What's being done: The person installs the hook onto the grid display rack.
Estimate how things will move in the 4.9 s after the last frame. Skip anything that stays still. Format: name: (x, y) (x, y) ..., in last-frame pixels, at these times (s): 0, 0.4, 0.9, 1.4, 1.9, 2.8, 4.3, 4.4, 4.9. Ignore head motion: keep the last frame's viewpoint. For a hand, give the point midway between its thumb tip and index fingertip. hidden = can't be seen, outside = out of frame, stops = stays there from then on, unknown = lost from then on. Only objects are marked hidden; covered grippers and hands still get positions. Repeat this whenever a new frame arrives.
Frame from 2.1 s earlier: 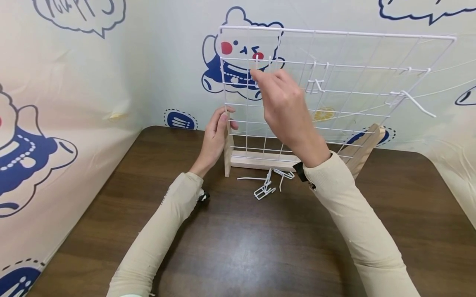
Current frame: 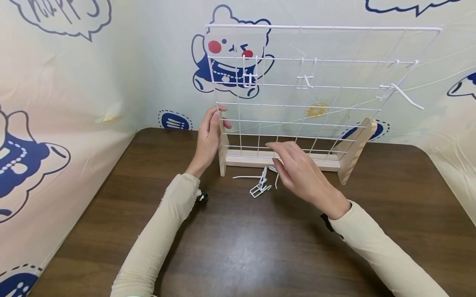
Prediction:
white wire hook: (276, 172) (276, 172) (276, 172) (276, 172) (277, 176) (291, 181) (292, 171) (293, 170) (297, 156)
right hand: (265, 152) (271, 163) (272, 178) (268, 181) (282, 181) (281, 177) (283, 169) (285, 167) (291, 157)

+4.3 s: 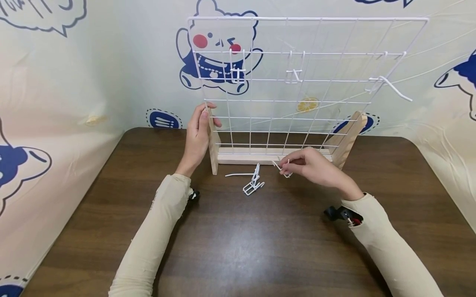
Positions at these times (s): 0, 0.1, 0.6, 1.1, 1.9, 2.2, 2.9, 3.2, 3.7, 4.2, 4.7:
white wire hook: (283, 168) (285, 167) (287, 153) (301, 140) (322, 121) (330, 115) (337, 110) (335, 114) stops
right hand: (275, 166) (276, 164) (282, 154) (296, 142) (318, 126) (325, 119) (329, 113) (322, 121) (320, 123) (315, 127) (291, 142)

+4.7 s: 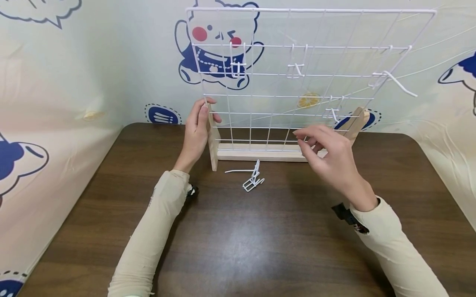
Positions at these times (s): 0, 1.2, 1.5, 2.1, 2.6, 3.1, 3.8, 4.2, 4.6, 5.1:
white wire hook: (252, 184) (252, 184) (252, 184) (252, 184) (262, 201) (259, 198) (259, 194) (259, 191) (264, 185) (267, 176)
right hand: (292, 138) (262, 162) (253, 170) (243, 186) (249, 193) (250, 192) (253, 193) (253, 189) (257, 183) (260, 177)

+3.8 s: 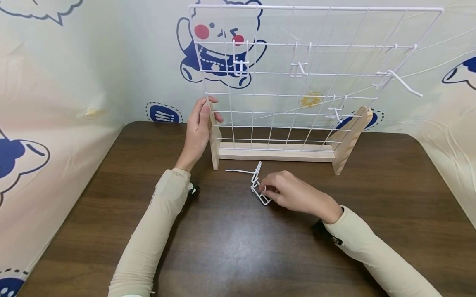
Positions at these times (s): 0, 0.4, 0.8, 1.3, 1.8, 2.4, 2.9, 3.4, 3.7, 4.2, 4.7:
white wire hook: (260, 194) (260, 190) (266, 184) (269, 175) (275, 163) (279, 144) (286, 127) (289, 111) (292, 103) (290, 106) (290, 108)
right hand: (254, 193) (255, 189) (259, 183) (262, 177) (267, 168) (270, 155) (275, 136) (278, 121) (279, 112) (276, 117) (276, 119)

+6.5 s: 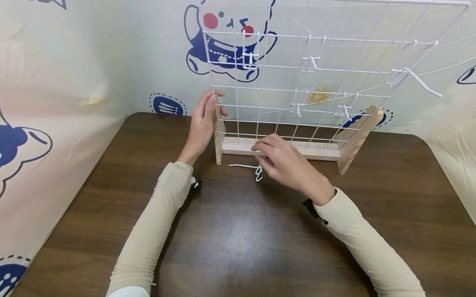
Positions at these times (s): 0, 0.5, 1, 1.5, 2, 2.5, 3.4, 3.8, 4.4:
long white wire hook: (257, 167) (257, 167) (258, 171) (265, 181) (263, 172) (265, 172) (266, 169) (268, 166) (259, 162)
right hand: (248, 154) (247, 167) (250, 172) (261, 181) (256, 172) (256, 171) (253, 165) (252, 162) (246, 156)

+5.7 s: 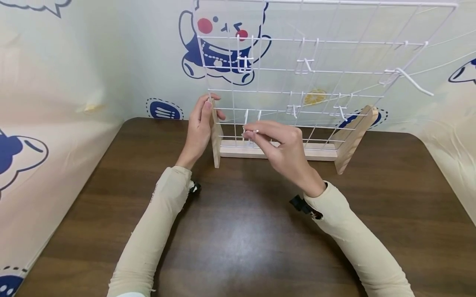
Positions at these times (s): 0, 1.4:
long white wire hook: (252, 126) (245, 109)
right hand: (239, 133) (233, 117)

